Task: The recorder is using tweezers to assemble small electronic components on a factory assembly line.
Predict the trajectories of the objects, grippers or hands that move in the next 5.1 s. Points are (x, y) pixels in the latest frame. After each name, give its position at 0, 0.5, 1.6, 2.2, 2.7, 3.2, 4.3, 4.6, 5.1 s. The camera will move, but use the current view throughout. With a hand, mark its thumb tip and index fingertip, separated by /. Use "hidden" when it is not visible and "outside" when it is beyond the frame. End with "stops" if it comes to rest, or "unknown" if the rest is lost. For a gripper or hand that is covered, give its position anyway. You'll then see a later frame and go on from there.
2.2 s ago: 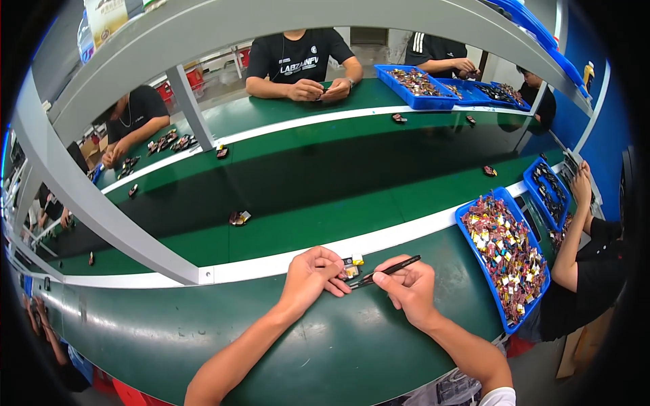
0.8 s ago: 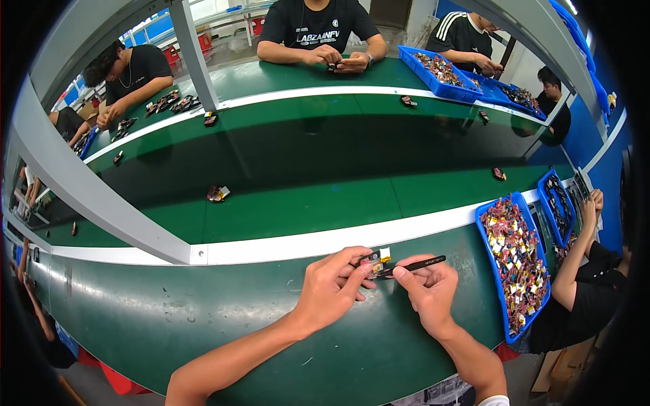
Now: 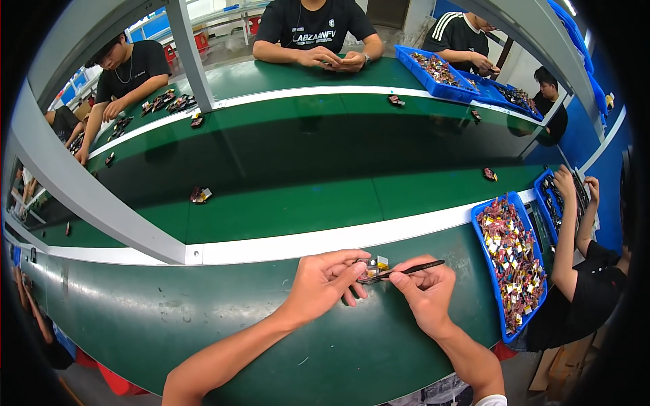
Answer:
black tweezers: (406, 270) (404, 274) (397, 293) (393, 301) (393, 301) (395, 298) (411, 256) (393, 257) (383, 273)
black shell with circuit board and battery: (373, 268) (372, 271) (368, 272) (366, 277) (366, 276) (360, 268) (308, 214) (225, 186) (205, 197)
left hand: (361, 267)/(369, 257) (360, 267)/(368, 256) (361, 269)/(366, 258) (361, 274)/(365, 263) (361, 272)/(365, 263) (356, 267)/(360, 257) (309, 219)/(307, 211) (218, 184)/(213, 182) (414, 158)/(405, 165)
right hand: (394, 272)/(397, 266) (388, 277)/(392, 272) (382, 289)/(382, 289) (377, 294)/(376, 296) (379, 294)/(376, 295) (380, 293)/(383, 293) (397, 256)/(401, 259) (383, 261)/(397, 284) (370, 274)/(378, 271)

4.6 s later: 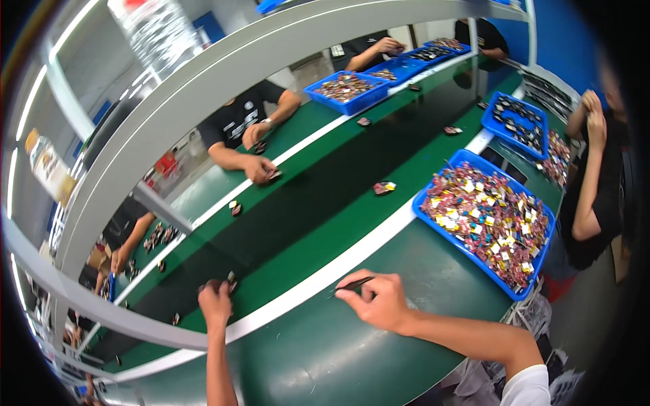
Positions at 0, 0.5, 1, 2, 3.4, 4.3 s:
black tweezers: (351, 284) (344, 302) (345, 297) (369, 283) (370, 276) (367, 281)
black shell with circuit board and battery: (231, 282) (220, 296) stops
black shell with circuit board and battery: (383, 188) (383, 188) (357, 206) (312, 297) stops
left hand: (221, 284)/(218, 283) (347, 190)/(346, 198) (354, 197)/(349, 206) (335, 288)/(334, 286) (329, 287)/(332, 287) (334, 290)/(336, 288)
right hand: (343, 291)/(366, 304) (333, 307)/(336, 302) (336, 306)/(340, 297) (358, 290)/(361, 283) (361, 283)/(366, 277) (358, 286)/(362, 282)

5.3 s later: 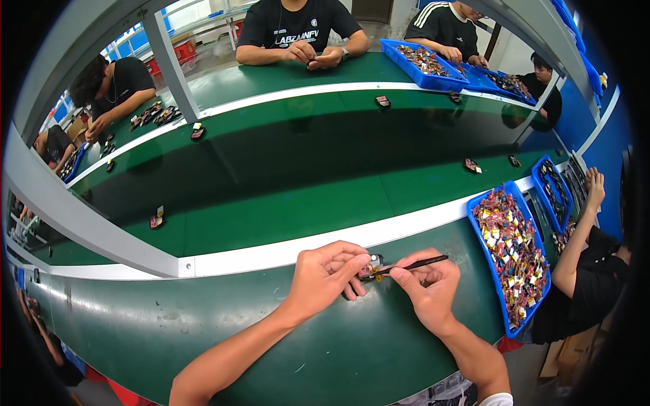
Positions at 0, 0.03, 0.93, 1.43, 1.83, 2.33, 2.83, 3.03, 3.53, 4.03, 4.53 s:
black tweezers: (410, 266) (411, 266) (410, 276) (409, 280) (406, 281) (405, 278) (403, 281) (400, 282) (397, 289) (393, 275) (380, 287)
black shell with circuit board and battery: (372, 267) (372, 267) (370, 270) (368, 265) (370, 263) (373, 264) (372, 266) (370, 266) (367, 270) (252, 191) (226, 197)
left hand: (365, 258)/(367, 257) (364, 258)/(366, 257) (363, 264)/(366, 256) (361, 259)/(362, 253) (362, 257)/(363, 251) (364, 260)/(366, 252) (366, 263)/(366, 255) (366, 263)/(364, 255) (362, 265)/(360, 260) (242, 183)/(241, 184) (392, 159)/(389, 161)
right hand: (394, 270)/(400, 263) (393, 270)/(400, 264) (389, 278)/(393, 279) (391, 280)/(400, 280) (389, 281)/(397, 278) (387, 280)/(394, 276) (389, 279)/(393, 280) (389, 280)/(390, 281) (386, 283)/(383, 286) (380, 272)/(387, 270) (366, 284)/(372, 282)

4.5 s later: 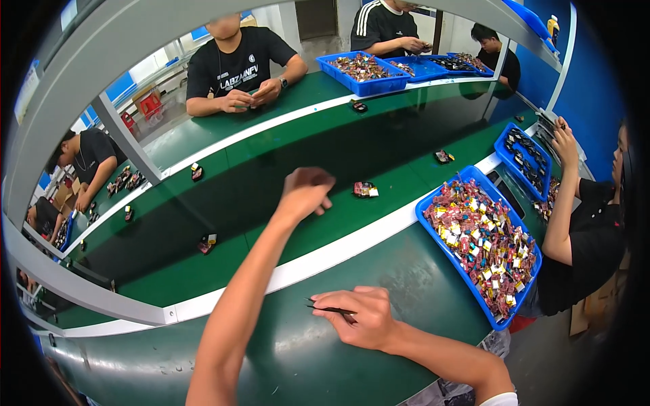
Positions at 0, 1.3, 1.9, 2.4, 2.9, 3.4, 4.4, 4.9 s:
black tweezers: (332, 310) (355, 281) (355, 283) (355, 279) (356, 279) (357, 278) (358, 288) (359, 288)
black shell with circuit board and battery: (365, 189) (304, 293) stops
left hand: (332, 181)/(332, 183) (310, 282)/(314, 280) (309, 281)/(312, 278) (313, 284)/(316, 279) stops
right hand: (320, 308)/(322, 306) (341, 287)/(348, 280) (341, 288)/(348, 282) (343, 286)/(348, 280) (343, 288)/(345, 282) (344, 286)/(346, 281) (340, 293)/(346, 289) (341, 294)/(349, 296)

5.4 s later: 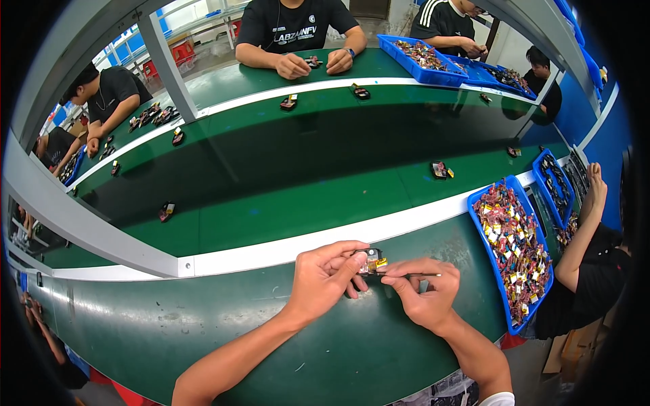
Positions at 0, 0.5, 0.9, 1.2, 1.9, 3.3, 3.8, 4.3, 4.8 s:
black tweezers: (406, 274) (401, 285) (395, 290) (395, 292) (399, 286) (380, 282) (383, 281) (402, 275) (401, 276)
black shell with circuit board and battery: (372, 262) (369, 262) (368, 265) (369, 266) (370, 263) (234, 193) stops
black shell with circuit board and battery: (440, 170) (440, 170) (440, 170) (440, 170) (440, 170) (399, 182) (386, 186) (348, 260) (347, 259)
left hand: (362, 257)/(367, 249) (366, 262)/(367, 250) (363, 262)/(366, 251) (362, 262)/(366, 254) (362, 258)/(368, 248) (386, 169)/(380, 161) (363, 183)/(359, 184) (348, 258)/(350, 255) (349, 259)/(348, 256)
right hand: (388, 274)/(392, 273) (386, 278)/(385, 281) (386, 282)/(382, 286) (385, 283)/(382, 287) (388, 280)/(385, 282) (367, 280)/(373, 277) (370, 281)/(377, 281) (388, 276)/(394, 274) (383, 278)/(394, 284)

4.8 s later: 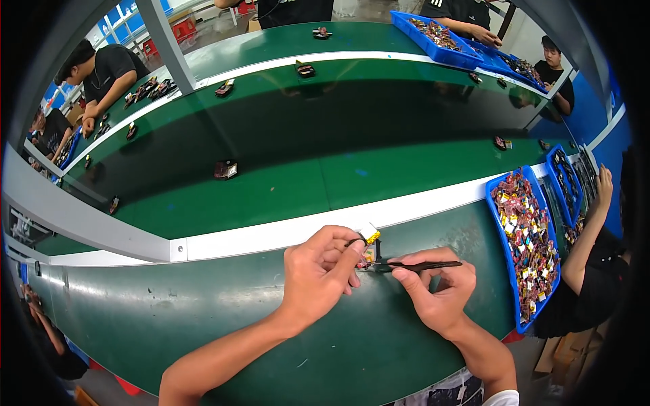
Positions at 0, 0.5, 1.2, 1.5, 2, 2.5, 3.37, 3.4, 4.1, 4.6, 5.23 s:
black shell with circuit board and battery: (368, 251) (373, 252) (375, 251) (379, 252) (382, 255) (378, 258) (377, 271) (377, 271) (369, 254) (377, 257) (387, 253)
left hand: (360, 245)/(359, 241) (366, 248)/(365, 241) (366, 252)/(366, 241) (366, 250)/(371, 239) (363, 249)/(371, 242) (359, 253)/(366, 247) (370, 253)/(377, 252) (370, 253)/(376, 252) (353, 239)/(361, 239) (356, 242)/(363, 242) (373, 264)/(376, 236)
right hand: (397, 268)/(408, 274) (403, 262)/(410, 251) (403, 260)/(408, 252) (403, 259)/(411, 251) (398, 261)/(404, 255) (391, 263)/(396, 259) (395, 266)/(404, 261) (395, 266)/(403, 261) (398, 263)/(405, 260) (390, 273)/(398, 270) (395, 268)/(401, 268)

